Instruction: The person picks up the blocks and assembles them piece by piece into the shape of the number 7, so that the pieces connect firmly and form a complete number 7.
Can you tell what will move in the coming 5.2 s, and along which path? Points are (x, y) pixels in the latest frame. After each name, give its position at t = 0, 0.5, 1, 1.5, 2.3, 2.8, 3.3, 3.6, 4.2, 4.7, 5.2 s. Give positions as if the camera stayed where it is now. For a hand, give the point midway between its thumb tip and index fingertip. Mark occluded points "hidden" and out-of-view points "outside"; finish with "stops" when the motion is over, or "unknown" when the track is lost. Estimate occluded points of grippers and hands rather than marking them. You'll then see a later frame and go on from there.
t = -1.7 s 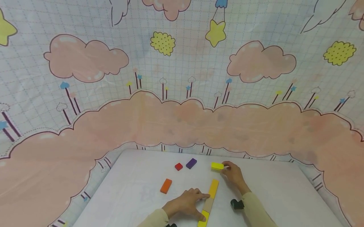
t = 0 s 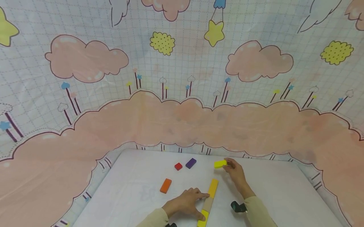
yellow rectangular block: (221, 164) (222, 167) (223, 166) (222, 164) (220, 170) (219, 171) stops
right hand: (221, 162) (222, 164) (223, 162) (222, 161) (220, 166) (218, 167) (218, 168) (218, 168) (216, 170) stops

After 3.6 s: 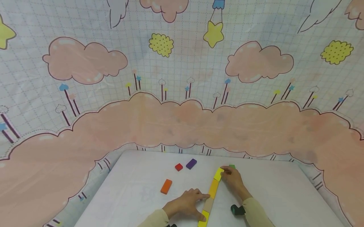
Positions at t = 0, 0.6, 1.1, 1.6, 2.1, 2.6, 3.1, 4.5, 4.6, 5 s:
left hand: (204, 207) (204, 207) (204, 207) (204, 207) (204, 207) (206, 202) (206, 199) (209, 195) unknown

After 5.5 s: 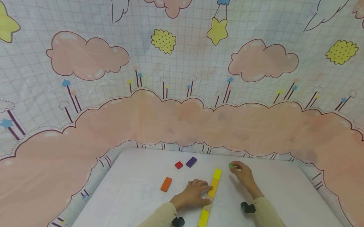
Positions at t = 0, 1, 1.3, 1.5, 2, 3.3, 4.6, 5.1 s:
small green block: (231, 166) (232, 167) (232, 166) (232, 166) (232, 167) (232, 166) (223, 161) (221, 165)
right hand: (227, 166) (231, 164) (231, 165) (230, 165) (231, 166) (231, 166) (221, 162) (219, 165)

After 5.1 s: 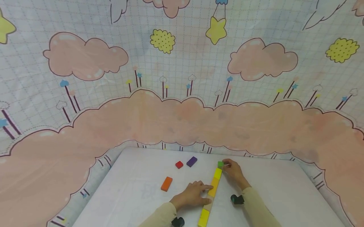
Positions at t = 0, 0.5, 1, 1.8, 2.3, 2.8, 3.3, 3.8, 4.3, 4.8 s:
left hand: (209, 195) (209, 195) (209, 195) (209, 195) (209, 195) (208, 195) (208, 195) (208, 193) (202, 190) (193, 183)

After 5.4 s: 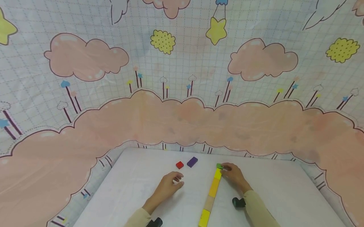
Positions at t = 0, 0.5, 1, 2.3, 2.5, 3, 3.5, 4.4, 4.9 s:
orange rectangular block: (167, 184) (167, 184) (167, 184) (170, 177) (172, 177) (177, 175) (184, 173) (195, 169) (201, 167)
left hand: (180, 180) (170, 180) (166, 183) (166, 178) (167, 177) (174, 176) (180, 173) (191, 169) (197, 167)

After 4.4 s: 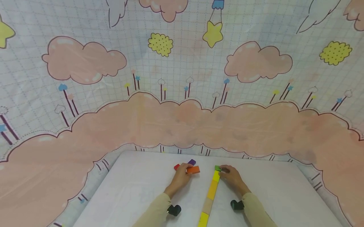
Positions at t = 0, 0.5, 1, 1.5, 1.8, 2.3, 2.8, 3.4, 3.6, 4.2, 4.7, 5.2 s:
orange rectangular block: (193, 170) (199, 169) (203, 168) (204, 169) (206, 168) (207, 168) stops
left hand: (189, 170) (195, 169) (199, 169) stops

